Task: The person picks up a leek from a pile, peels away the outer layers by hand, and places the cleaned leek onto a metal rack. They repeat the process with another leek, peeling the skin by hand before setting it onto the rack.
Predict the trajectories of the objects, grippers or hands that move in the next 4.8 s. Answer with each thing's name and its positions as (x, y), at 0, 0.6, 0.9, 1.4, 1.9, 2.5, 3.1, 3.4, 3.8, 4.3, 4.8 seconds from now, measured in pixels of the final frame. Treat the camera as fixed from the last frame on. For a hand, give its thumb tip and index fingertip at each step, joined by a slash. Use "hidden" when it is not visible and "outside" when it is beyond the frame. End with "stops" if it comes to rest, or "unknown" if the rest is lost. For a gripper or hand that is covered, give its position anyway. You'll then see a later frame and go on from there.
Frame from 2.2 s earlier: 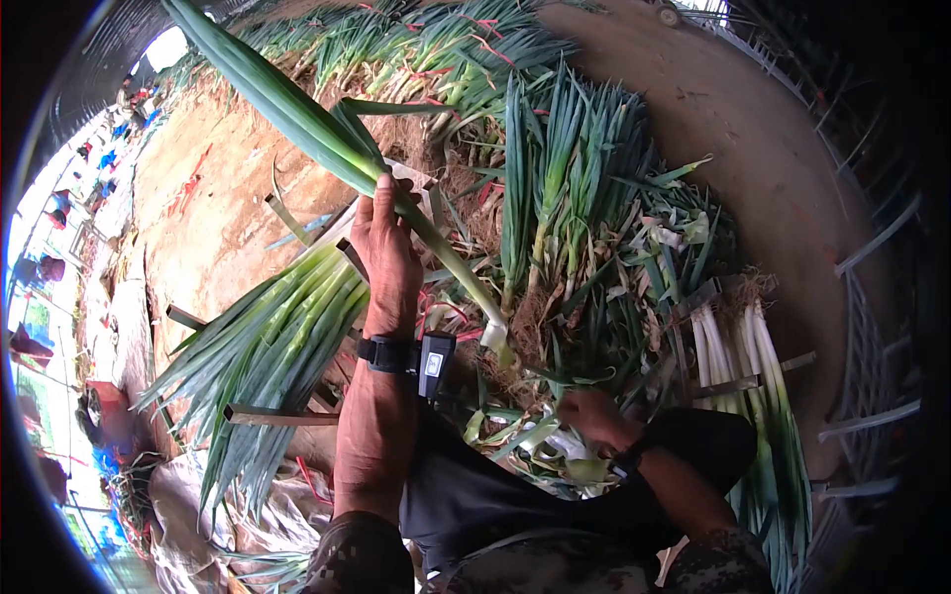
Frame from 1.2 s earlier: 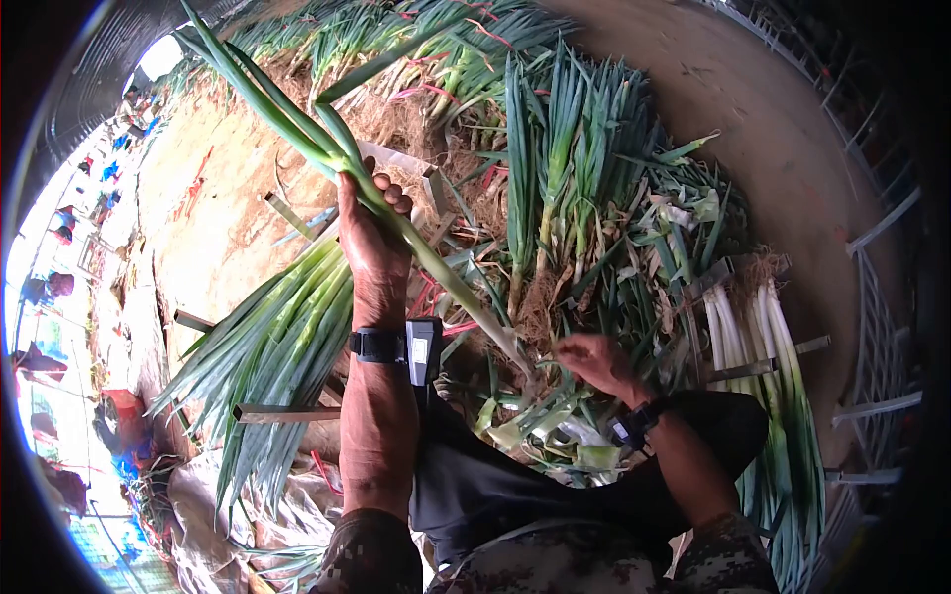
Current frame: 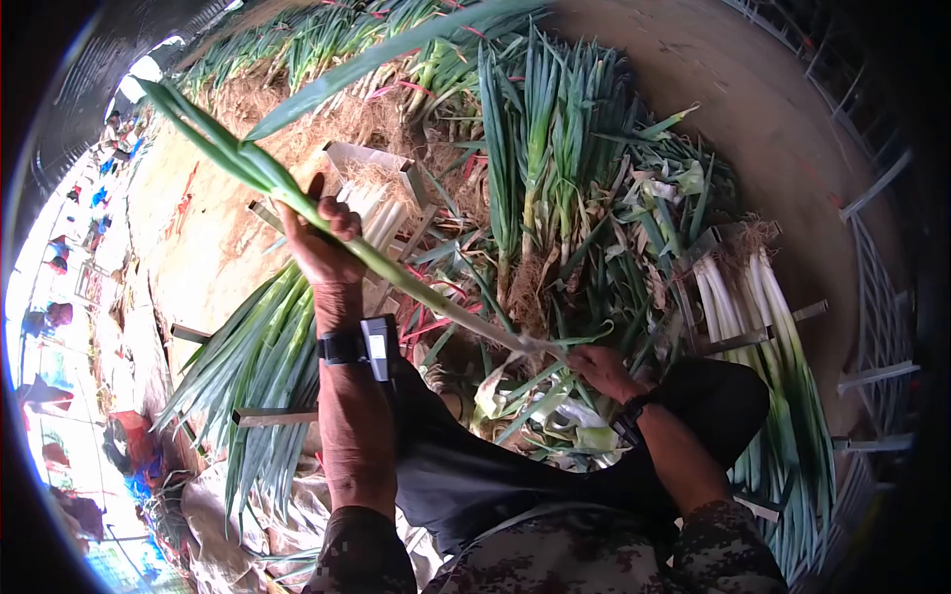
slender leek: (309, 208) (294, 235) (280, 229) (287, 232) (347, 217) (327, 219) (339, 205) (346, 206) (329, 224) (293, 244) (299, 242)
left hand: (280, 204)/(322, 178) (256, 228)/(289, 205) (246, 218)/(281, 190) (253, 219)/(289, 187) (318, 215)/(368, 196) (295, 218)/(324, 192) (304, 206)/(333, 186) (308, 203)/(336, 180) (293, 208)/(318, 180) (262, 226)/(275, 194) (274, 217)/(288, 184)
right hand: (569, 365)/(570, 358) (543, 362)/(553, 371) (595, 384)/(601, 389) (529, 307)/(523, 294) (448, 260)/(452, 240) (495, 288)/(494, 272) (486, 290)/(486, 281) (494, 281)/(495, 272) (546, 267)/(536, 266) (642, 298)/(646, 298) (485, 332)/(482, 318)

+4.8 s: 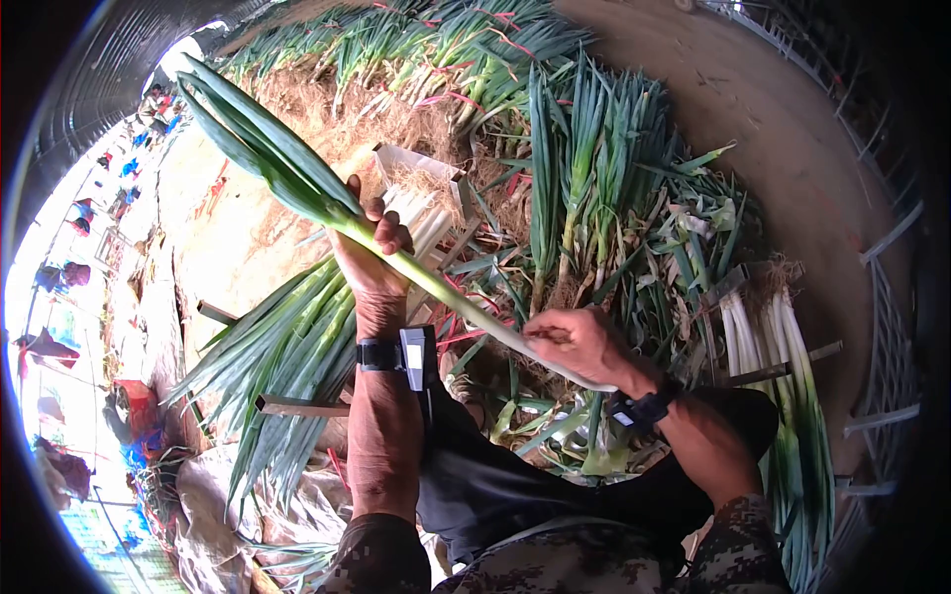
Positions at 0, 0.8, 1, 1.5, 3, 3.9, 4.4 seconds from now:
slender leek: (364, 235) (375, 234) (376, 238) (449, 200) (310, 265) (305, 281) (319, 280)
left hand: (338, 206)/(358, 176) (331, 213)/(369, 192) (333, 214)/(365, 201) (405, 186)/(444, 197) (283, 267)/(292, 265) (285, 279)/(280, 268) (304, 280)/(299, 271)
right hand: (535, 343)/(532, 330) (522, 345)/(518, 342) (523, 343)/(519, 343) (526, 359)/(537, 358) (565, 337)/(561, 324) (532, 341)/(527, 331) (531, 331)/(529, 325)

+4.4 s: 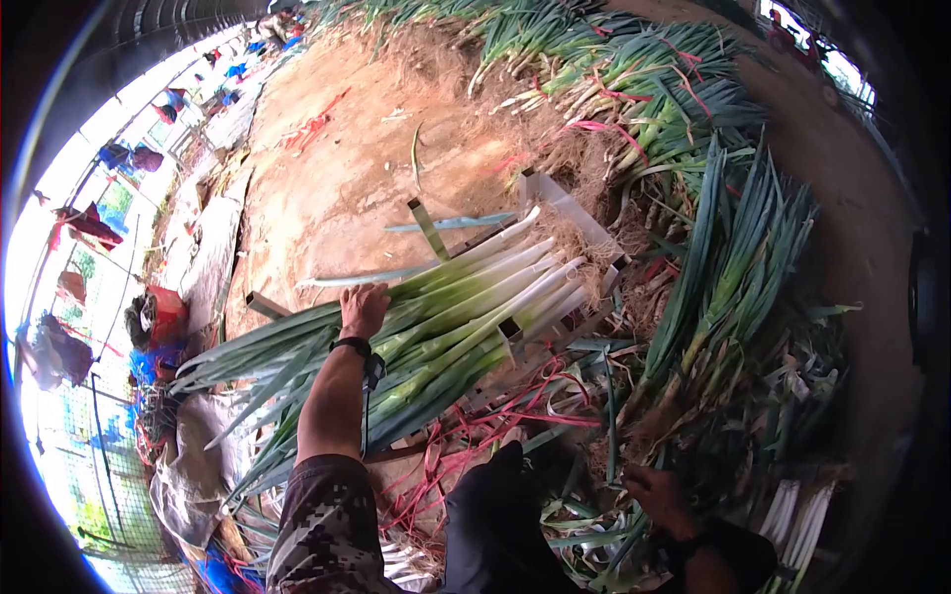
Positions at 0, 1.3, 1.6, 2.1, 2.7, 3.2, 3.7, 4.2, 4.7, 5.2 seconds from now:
thick leafy leek: hidden (731, 308) (767, 313) (795, 334) (794, 398) (805, 441) (800, 471) (832, 502) (786, 470) (644, 390)
left hand: (388, 302)/(386, 287) (698, 390)/(686, 397) (729, 383)/(729, 382) (740, 399)/(743, 410) (727, 487)/(732, 477) (675, 572)/(670, 549) (776, 483)/(764, 485) (713, 531)/(705, 526) (786, 461)/(782, 437) (631, 342)/(646, 336)
right hand: (628, 487)/(628, 475) (783, 494)/(774, 480) (790, 482)/(781, 466) (751, 459)/(751, 458) (790, 466)/(775, 461) (807, 455)/(794, 430) (800, 491)/(778, 477) (832, 520)/(828, 475) (809, 503)/(786, 483) (697, 546)/(702, 518)

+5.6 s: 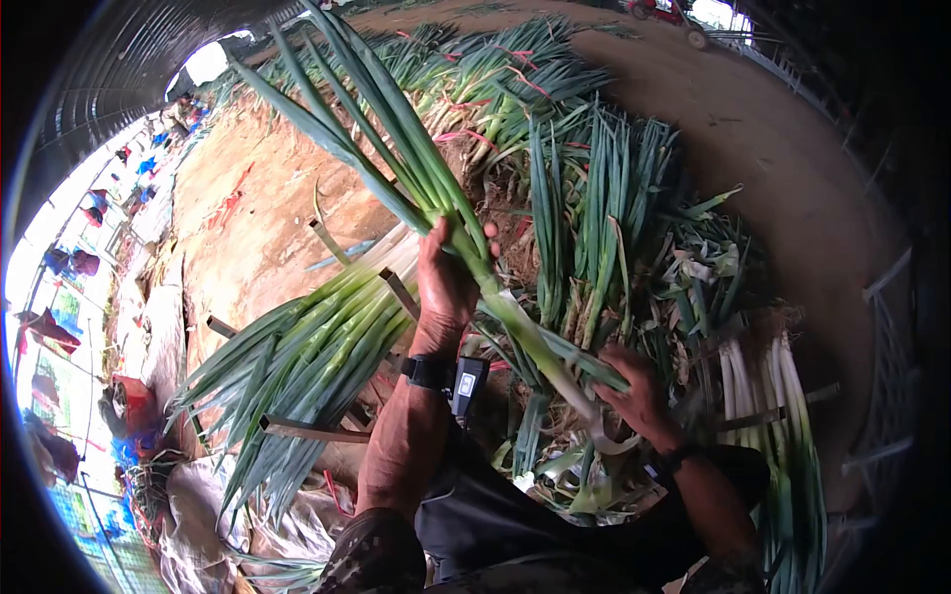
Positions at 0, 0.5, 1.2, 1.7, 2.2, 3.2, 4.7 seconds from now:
thick leafy leek: (467, 245) (502, 256) (532, 265) (526, 267) (439, 242) (452, 251) (388, 276)
left hand: (440, 221)/(466, 213) (507, 237)/(495, 213) (535, 246)/(508, 203) (525, 245)/(505, 208) (430, 221)/(403, 202) (423, 224)/(442, 219) (357, 249)/(372, 243)
right hand: (601, 388)/(610, 353) (536, 370)/(548, 363) (554, 325)/(565, 310) (561, 329)/(568, 322) (614, 401)/(623, 387) (585, 328)/(576, 326) (663, 480)/(673, 466)

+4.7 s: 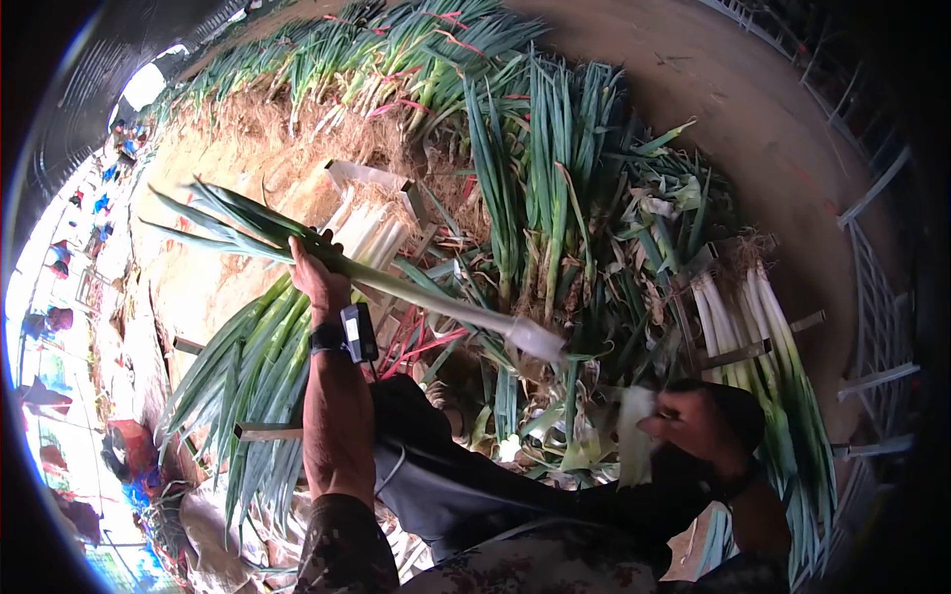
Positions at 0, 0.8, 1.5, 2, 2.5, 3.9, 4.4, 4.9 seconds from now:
thick leafy leek: (327, 260) (347, 246) stops
left hand: (291, 239)/(306, 230) (309, 222)/(320, 221) (304, 215)/(314, 210) (309, 214)/(321, 215) (310, 220)/(322, 219) (300, 221)/(323, 208) (297, 221)/(325, 202) (298, 217)/(332, 189)
right hand: (645, 433)/(654, 416) (556, 352)/(565, 350) (574, 337)/(575, 331) (554, 349)/(554, 352) (556, 350)/(558, 362) (533, 328)/(535, 316) (535, 334)/(533, 330) (569, 318)/(569, 314)

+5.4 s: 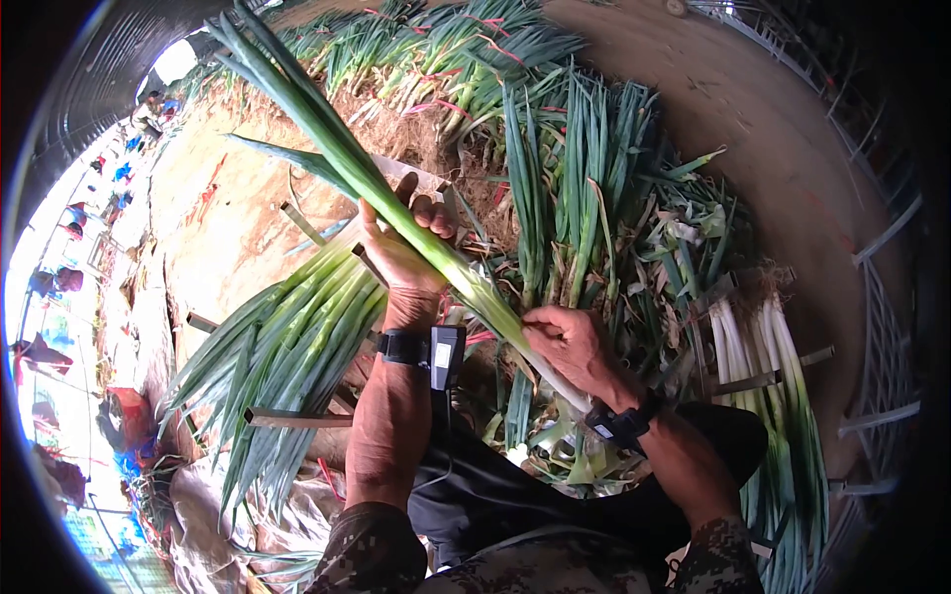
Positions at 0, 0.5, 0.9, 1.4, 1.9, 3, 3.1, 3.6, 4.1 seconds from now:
thick leafy leek: (413, 233) (436, 234) (414, 248) (401, 260) (407, 255) (374, 257) (375, 255) (358, 254) (394, 231)
left hand: (363, 199)/(415, 177) (392, 201)/(457, 185) (363, 205)/(433, 170) (351, 207)/(424, 171) (356, 203)/(427, 170) (318, 211)/(376, 176) (319, 210)/(376, 177) (301, 218)/(350, 183) (327, 210)/(370, 186)
right hand: (527, 334)/(527, 320) (521, 307)/(522, 297) (587, 304)/(578, 315) (567, 350)/(566, 332) (558, 332)/(554, 337) (565, 382)/(572, 368) (564, 384)/(570, 369) (624, 378)/(624, 373) (537, 342)/(544, 309)

